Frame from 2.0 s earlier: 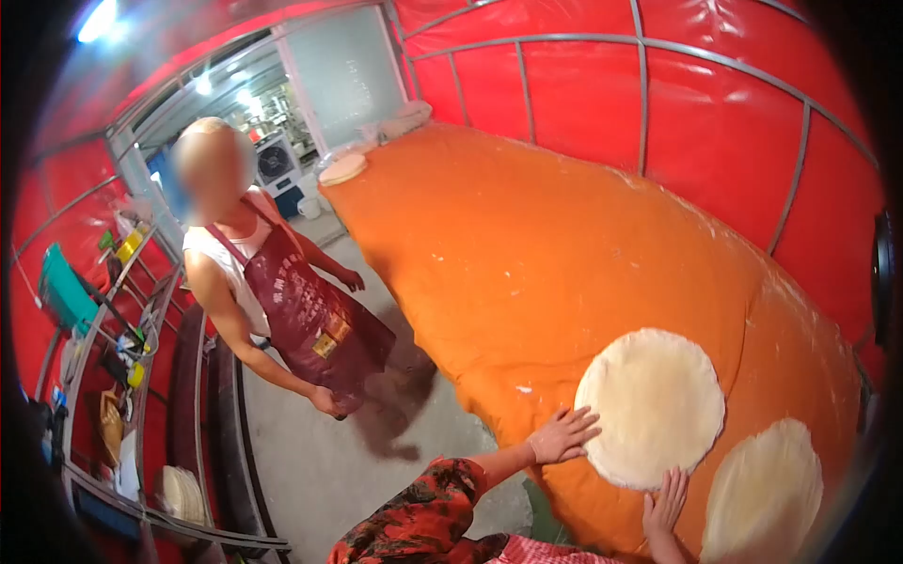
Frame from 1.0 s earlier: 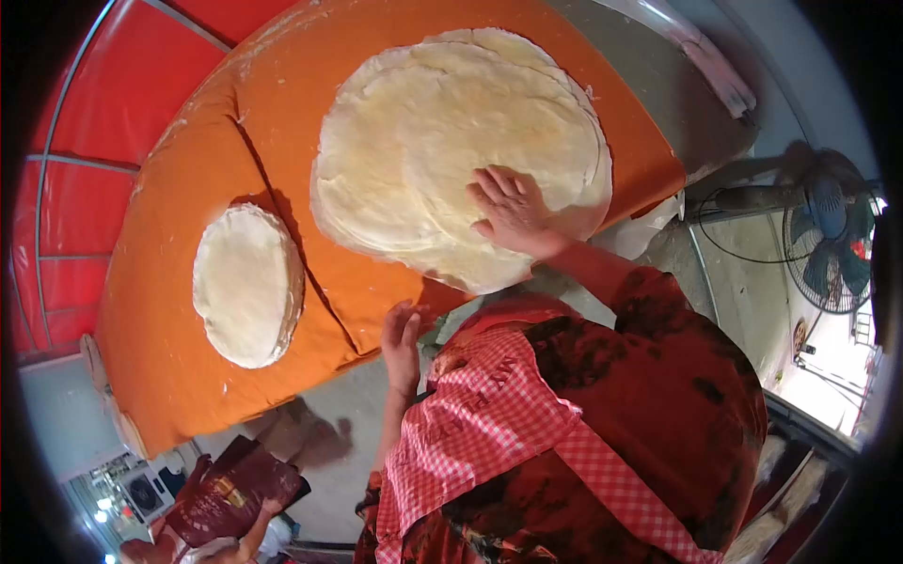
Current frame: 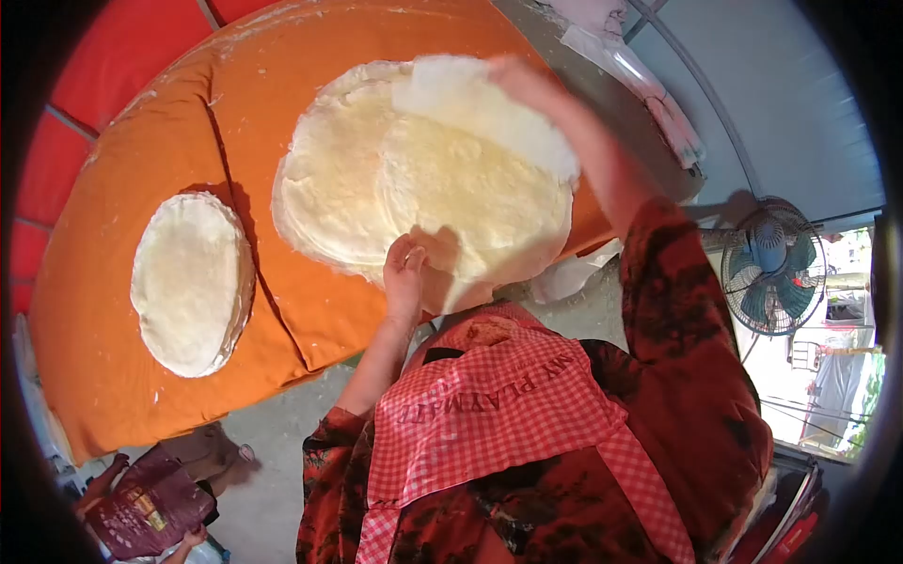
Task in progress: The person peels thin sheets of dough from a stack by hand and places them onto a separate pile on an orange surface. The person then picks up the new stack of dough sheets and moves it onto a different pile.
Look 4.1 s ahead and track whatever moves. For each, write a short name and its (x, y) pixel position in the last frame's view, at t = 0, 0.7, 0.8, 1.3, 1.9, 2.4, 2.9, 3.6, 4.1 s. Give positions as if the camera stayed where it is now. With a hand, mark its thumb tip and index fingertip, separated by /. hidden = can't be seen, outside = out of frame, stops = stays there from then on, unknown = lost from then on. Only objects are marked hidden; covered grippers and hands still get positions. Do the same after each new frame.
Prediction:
stack of thin round dough sheets: (483, 116) (474, 169) (473, 172) (451, 111) (470, 156) (468, 158) (471, 158) (474, 178) (472, 179)
left hand: (419, 249)/(410, 235) (441, 227)/(445, 229) (441, 226)/(447, 228) (398, 236)/(386, 228) (407, 227)/(394, 222) (411, 222)/(391, 208) (405, 213)/(403, 208) (430, 246)/(436, 246) (435, 245)/(443, 243)
right hand: (482, 85)/(471, 85) (455, 215)/(449, 206) (449, 217)/(446, 205) (500, 115)/(486, 115) (478, 212)/(469, 204) (476, 214)/(468, 207) (477, 214)/(469, 205) (473, 245)/(463, 236) (452, 257)/(455, 240)

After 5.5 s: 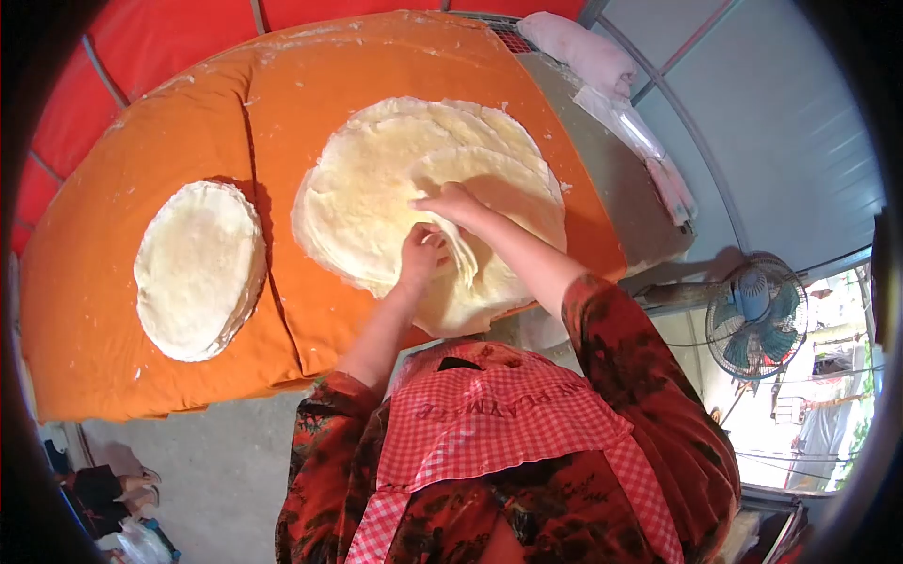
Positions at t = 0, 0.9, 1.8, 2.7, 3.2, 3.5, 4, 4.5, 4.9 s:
stack of thin round dough sheets: (487, 204) (409, 146) (390, 182) (394, 167) (401, 183) (401, 186) (377, 131) (404, 164) (417, 15)
left hand: (440, 235)/(439, 231) (345, 258)/(332, 254) (359, 251)/(356, 252) (355, 250)/(348, 246) (358, 249)/(361, 244) (357, 247)/(361, 241) (330, 247)/(318, 240) (434, 246)/(433, 227) (425, 243)/(418, 221)
right hand: (416, 207)/(444, 205) (418, 206)/(412, 207) (380, 257)/(373, 234) (405, 217)/(404, 220) (415, 248)/(405, 241) (401, 253)/(397, 242) (423, 145)/(408, 141) (420, 155)/(413, 145) (472, 33)/(462, 26)

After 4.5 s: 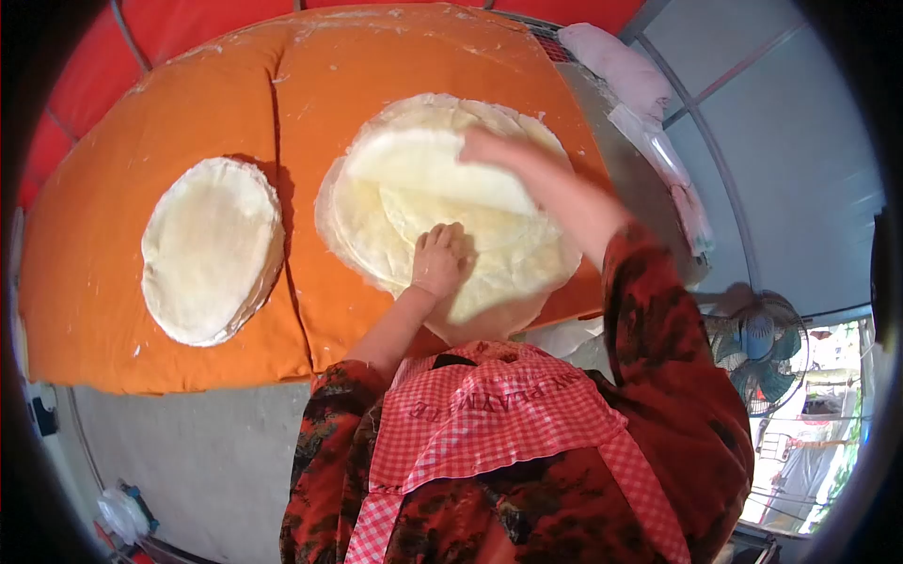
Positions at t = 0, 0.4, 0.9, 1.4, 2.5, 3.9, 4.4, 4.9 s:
stack of thin round dough sheets: (440, 166) (478, 15) (478, 151) (473, 167) (471, 172) (470, 168) (480, 143) (472, 177)
left hand: (464, 255)/(465, 236) (454, 251)/(450, 228) (431, 227)/(420, 221) (439, 232)/(438, 228) (425, 239)/(419, 238) (443, 240)/(434, 232) (442, 241)/(435, 233) (442, 242)/(442, 235)
right hand: (458, 159)/(451, 148) (534, 43)/(524, 34) (485, 200)/(478, 196) (465, 231)/(462, 221) (484, 223)/(475, 222) (479, 214)/(472, 205) (490, 213)/(480, 209) (475, 239)/(467, 229)

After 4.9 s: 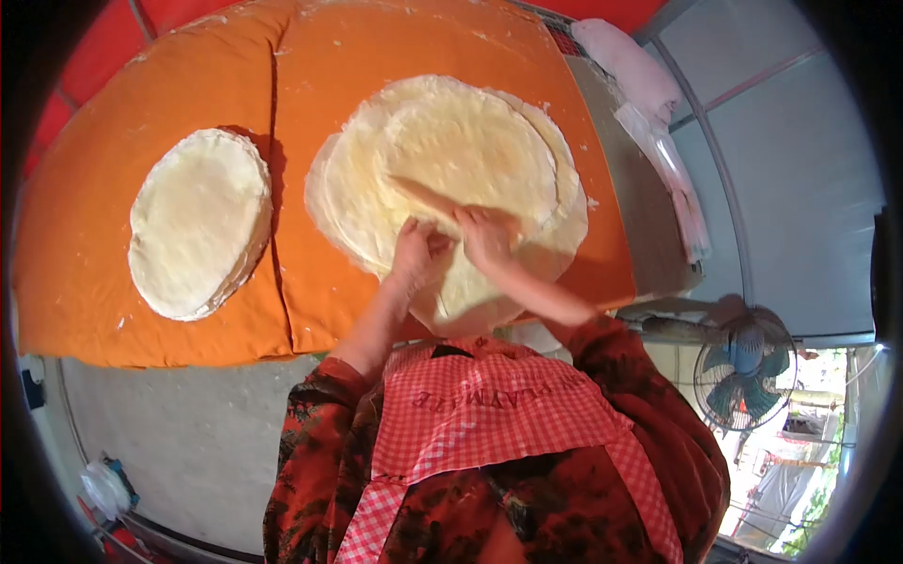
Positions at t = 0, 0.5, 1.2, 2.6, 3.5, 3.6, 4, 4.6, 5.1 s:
stack of thin round dough sheets: (468, 162) (486, 103) (463, 181) (453, 132) (441, 193) (445, 192) (447, 193) (445, 197) (457, 199)
left hand: (433, 227)/(434, 219) (382, 233)/(405, 232) (415, 247)/(402, 232) (367, 227)/(382, 212) (381, 235)/(384, 231) (388, 238)/(391, 234) (421, 255)/(414, 251) (383, 213)/(383, 207) (392, 228)/(382, 216)
right hand: (467, 226)/(460, 215) (507, 177)/(481, 162) (541, 188)/(549, 180) (524, 42)/(508, 35) (522, 175)/(515, 165) (539, 174)/(525, 171) (533, 212)/(524, 203) (526, 220)/(519, 212) (529, 220)/(532, 201)

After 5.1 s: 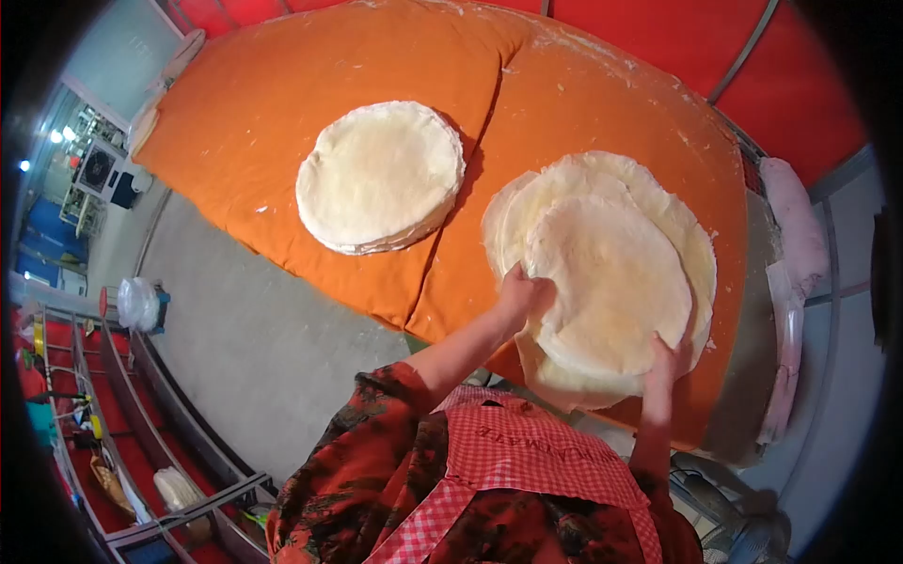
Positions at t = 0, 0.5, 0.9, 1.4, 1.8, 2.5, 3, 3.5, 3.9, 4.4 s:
stack of thin round dough sheets: (610, 285) (616, 296) (460, 180) (376, 166) (377, 169) stops
left hand: (548, 280)/(544, 266) (552, 287)/(548, 281) (370, 210)/(369, 192) (338, 221)/(340, 217) (333, 228)/(336, 231) (303, 201)/(284, 193) (342, 206)/(323, 186) (497, 288)/(497, 275) (514, 284)/(504, 266) (528, 295)/(531, 278)
right hand: (655, 334)/(666, 318) (672, 327)/(685, 303) (549, 147)/(553, 111) (433, 133)/(432, 125) (442, 126)/(442, 123) (438, 122)/(456, 107) (435, 142)/(446, 120) (557, 331)/(572, 313) (550, 332)/(562, 301) (540, 317)/(549, 300)

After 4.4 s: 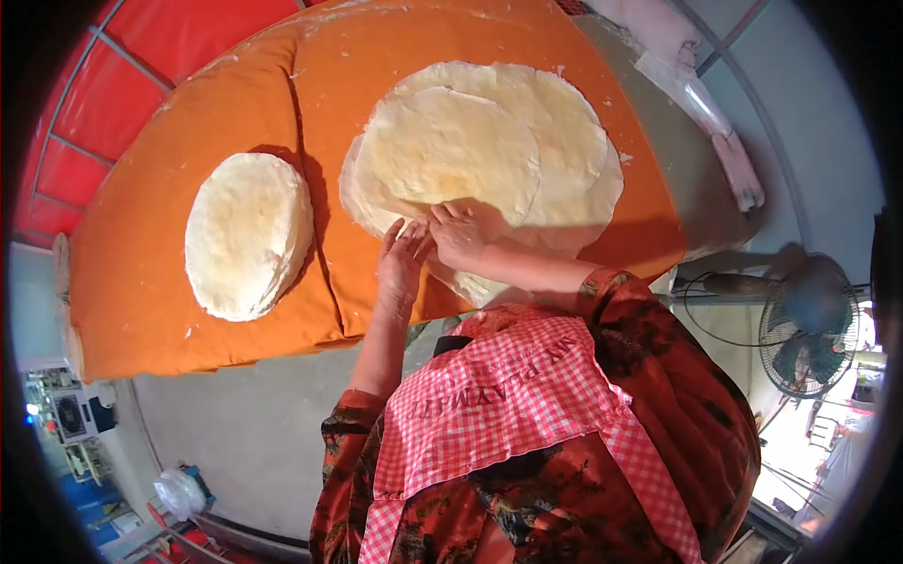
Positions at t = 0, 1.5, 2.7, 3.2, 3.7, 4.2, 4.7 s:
thin round dough sheets: (449, 162) (457, 158) (457, 121) (525, 82) (527, 123) (525, 125) (532, 56)
left hand: (407, 234)/(404, 219) (404, 235)/(408, 231) (415, 217)/(414, 209) (479, 184)/(477, 174) (491, 181)/(485, 175) (499, 173)/(504, 171) (495, 184)/(488, 170)
right hand: (437, 244)/(436, 225) (444, 220)/(438, 213) (458, 114)/(471, 126) (550, 122)/(532, 112) (538, 173)/(530, 165) (531, 179)/(526, 163) (580, 41)/(566, 43)

